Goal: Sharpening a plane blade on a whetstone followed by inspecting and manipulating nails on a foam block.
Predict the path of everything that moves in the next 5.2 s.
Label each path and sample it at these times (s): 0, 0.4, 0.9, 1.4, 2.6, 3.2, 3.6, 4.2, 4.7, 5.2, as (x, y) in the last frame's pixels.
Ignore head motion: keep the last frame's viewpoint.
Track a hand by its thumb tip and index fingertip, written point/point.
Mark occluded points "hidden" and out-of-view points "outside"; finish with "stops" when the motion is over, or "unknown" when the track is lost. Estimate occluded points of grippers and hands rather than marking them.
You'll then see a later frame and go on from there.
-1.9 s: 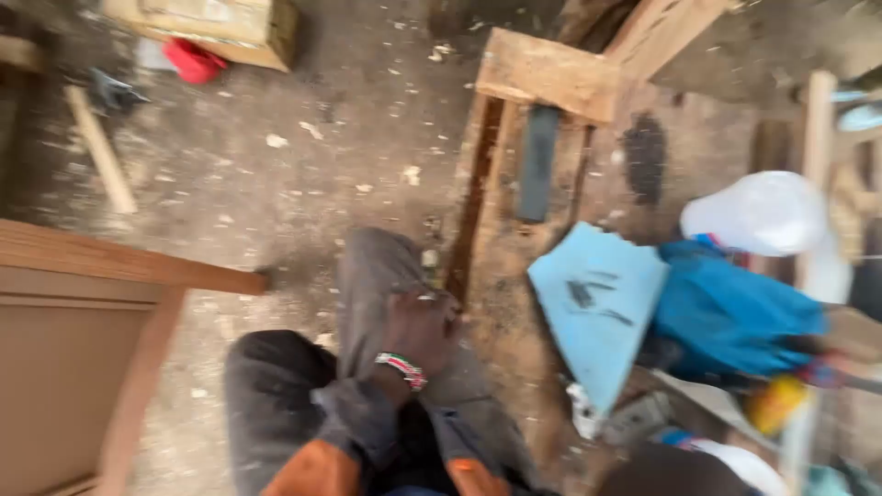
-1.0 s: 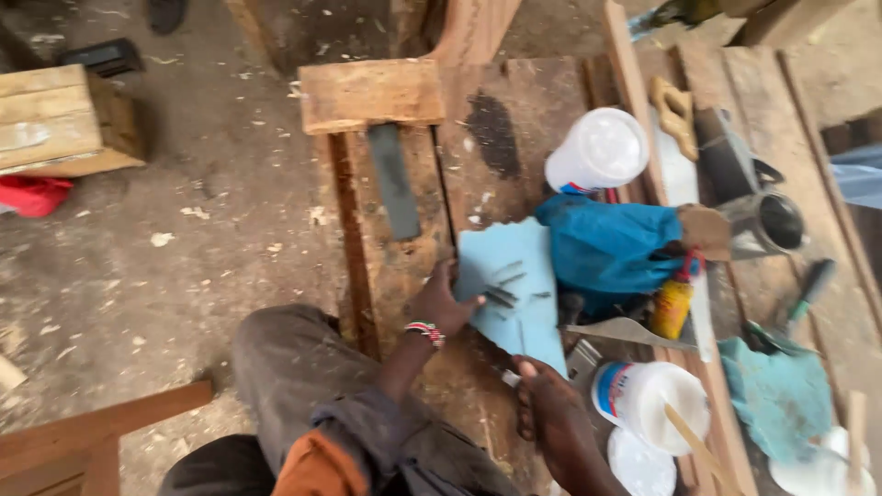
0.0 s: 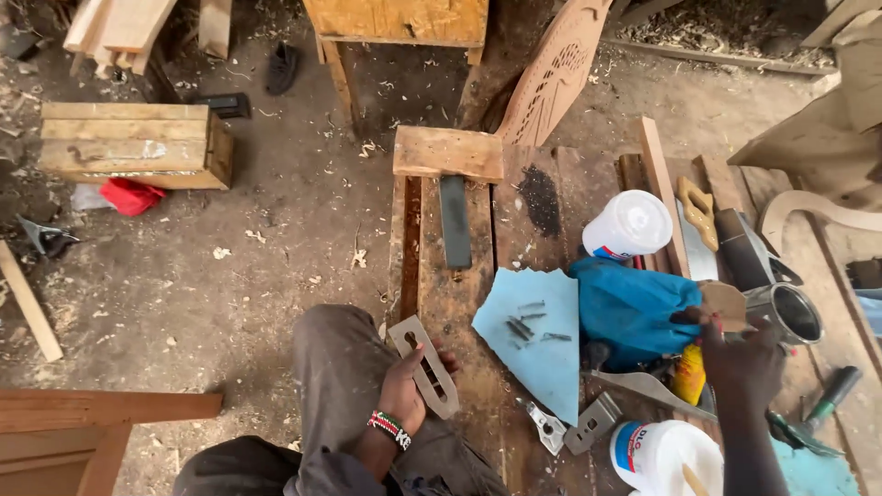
slotted steel plane blade: (425, 366) (421, 367) (478, 345) (444, 343) (432, 356) (432, 352) (432, 350) (433, 326) stops
yellow oil bottle with red nozzle: (689, 373) (705, 361) (510, 345) (482, 348) (492, 239) (486, 240) (484, 193) (496, 266) (473, 318) (473, 325)
left hand: (423, 342)/(443, 343) (436, 348)/(445, 338) (520, 370)/(495, 345) (491, 344)/(480, 335) (448, 326)/(452, 330) (448, 325)/(452, 328) (448, 324)/(453, 329) (461, 318)/(458, 313) (468, 328)/(465, 318) (470, 334)/(463, 322)
right hand: (695, 317)/(735, 325) (736, 334)/(741, 336) (540, 332)/(538, 330) (488, 346)/(493, 328) (493, 248)/(503, 240) (491, 244)/(504, 239) (483, 203)/(500, 199) (495, 253)/(490, 252) (531, 276)/(540, 258) (533, 279)/(530, 272)

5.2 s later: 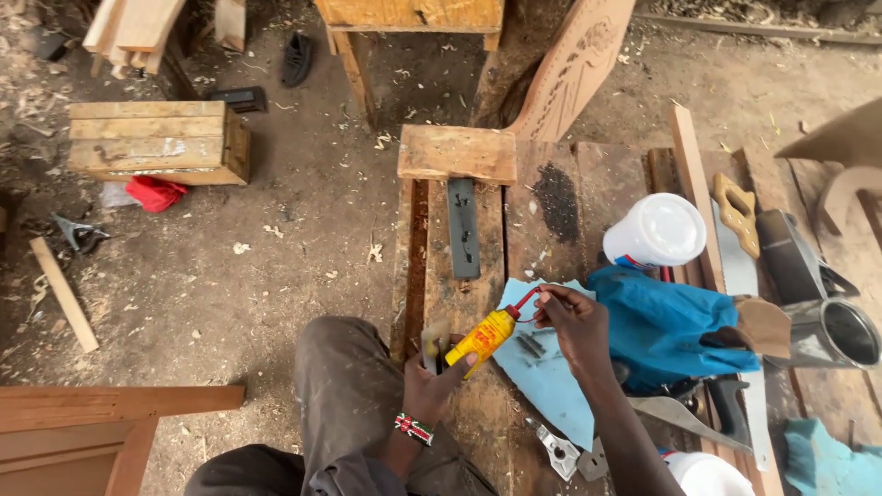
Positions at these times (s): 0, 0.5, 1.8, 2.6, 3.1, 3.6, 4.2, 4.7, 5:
slotted steel plane blade: (436, 351) (435, 355) (495, 339) (466, 228) (464, 250) (468, 242) (462, 220) (464, 267) (462, 244)
yellow oil bottle with red nozzle: (481, 340) (475, 357) (727, 381) stops
left hand: (473, 358)/(467, 343) (474, 359)/(463, 351) (494, 333)/(495, 329) (481, 300)/(483, 225) (483, 321)/(483, 246) (494, 316)/(484, 238) (486, 282)/(477, 221) (475, 284)/(480, 262) (498, 259)/(496, 214)
right hand: (544, 299)/(540, 290) (539, 309)/(535, 306) (503, 349)/(506, 332) (469, 255)/(477, 235) (475, 278)/(479, 256) (480, 263)/(477, 243) (469, 243)/(471, 231) (482, 309)/(486, 276) (473, 257)/(490, 242)

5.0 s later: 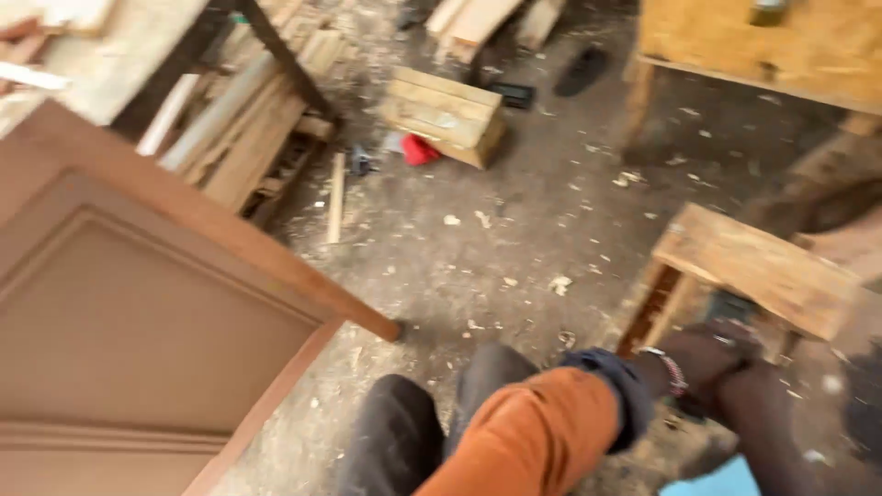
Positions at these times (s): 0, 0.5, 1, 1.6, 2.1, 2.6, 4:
slotted steel plane blade: (697, 364) (723, 315) (716, 331) (712, 321) (702, 380) (689, 408) (695, 406)
left hand: (734, 405)/(763, 353) (734, 364)/(762, 335) (716, 395)/(753, 360) (698, 427)/(731, 345) (713, 427)/(743, 394) outside/(709, 428) outside/(716, 421)
right hand: (700, 382)/(733, 378) (725, 358)/(738, 330) (723, 384)/(723, 366) (706, 363)/(718, 329) (700, 435)/(693, 410) (691, 465)/(714, 431) (696, 453)/(715, 430)

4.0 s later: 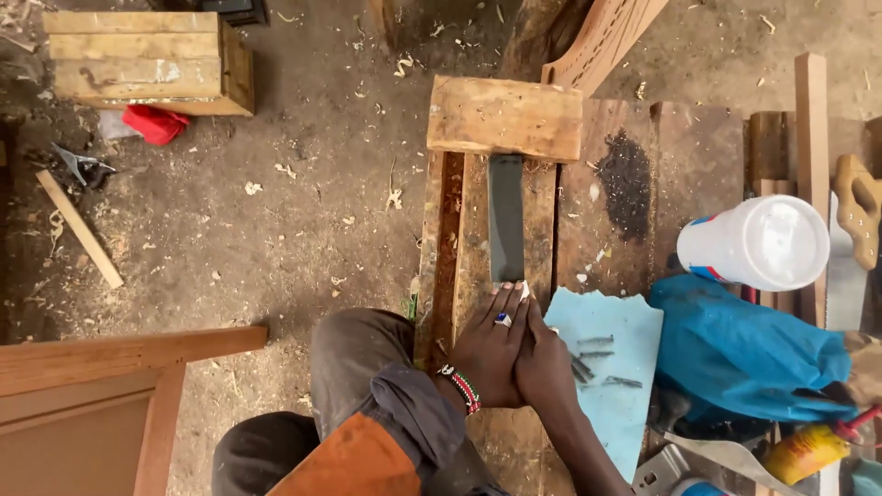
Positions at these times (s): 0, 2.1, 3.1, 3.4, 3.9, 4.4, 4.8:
slotted steel plane blade: (511, 289) (508, 239) (510, 270) (519, 182) (517, 217) (524, 163) (510, 235)
left hand: (543, 391)/(529, 295) (521, 283)/(519, 233) (536, 335)/(538, 279) (549, 269)/(545, 189) (538, 309)/(538, 222) (538, 264)/(542, 171) (530, 313)/(530, 233)
right hand: (526, 330)/(534, 297) (514, 279)/(515, 239) (531, 326)/(528, 277) (538, 221)/(537, 192) (536, 248)/(532, 222) (535, 189)/(532, 176) (524, 283)/(527, 245)

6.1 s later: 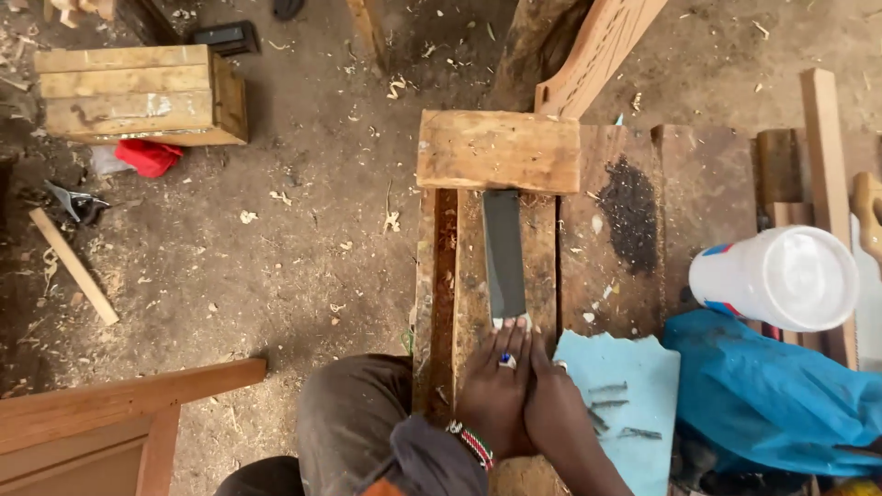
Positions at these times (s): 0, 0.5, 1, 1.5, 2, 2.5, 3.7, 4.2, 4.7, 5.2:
slotted steel plane blade: (511, 325) (508, 264) (510, 218) (522, 347) (507, 238) (510, 292) (503, 294) (499, 316) (499, 224) (508, 210)
left hand: (563, 427)/(531, 331) (557, 328)/(515, 274) (538, 313)/(529, 221) (573, 462)/(546, 358) (539, 336)/(534, 241) (544, 336)/(540, 288) (536, 380)/(526, 292) (550, 410)/(519, 322) (542, 312)/(521, 223) (539, 296)/(527, 234)
right hand: (531, 374)/(535, 327) (533, 316)/(526, 271) (527, 250)/(523, 234) (545, 396)/(550, 349) (524, 274)/(526, 248) (529, 351)/(527, 314) (517, 337)/(516, 295) (518, 355)/(513, 323) (519, 254)/(509, 236) (556, 244)/(564, 229)

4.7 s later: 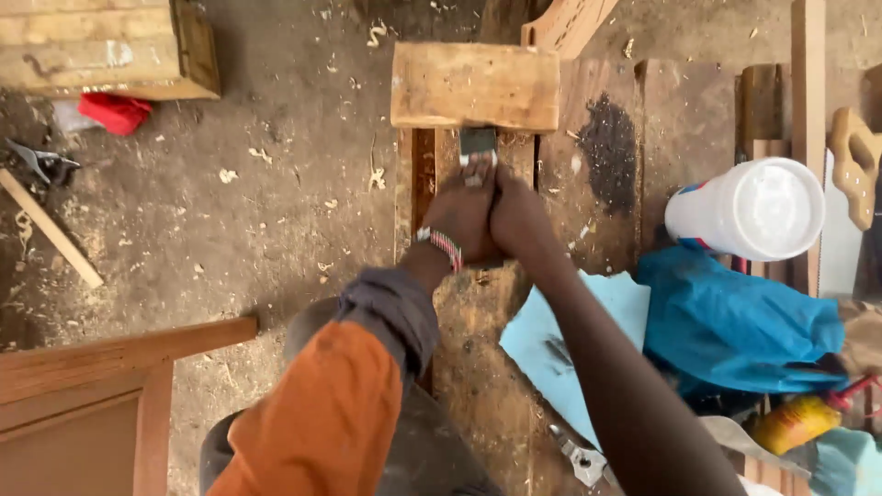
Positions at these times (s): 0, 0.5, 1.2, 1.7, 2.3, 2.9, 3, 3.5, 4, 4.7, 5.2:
slotted steel plane blade: (477, 163) (486, 149) (508, 168) (504, 162) (503, 164) (509, 160) (508, 173) (496, 166) (472, 170) (474, 161) (473, 158)
left hand: (518, 251)/(499, 161) (517, 238)/(506, 176) (458, 268)/(443, 219) (528, 258)/(525, 167) (531, 262)/(523, 168) (539, 247)/(528, 169) (540, 257)/(529, 204) (524, 263)/(517, 170) (492, 266)/(492, 173) (488, 264)/(486, 168) (494, 259)/(488, 164)
right hand: (496, 193)/(487, 176) (532, 181)/(542, 168) (518, 208)/(513, 191) (522, 203)/(526, 165) (521, 206)/(525, 165) (530, 196)/(527, 178) (519, 198)/(518, 172) (514, 205)/(517, 170) (484, 204)/(486, 171) (484, 184)/(482, 170) (483, 190)/(485, 161)

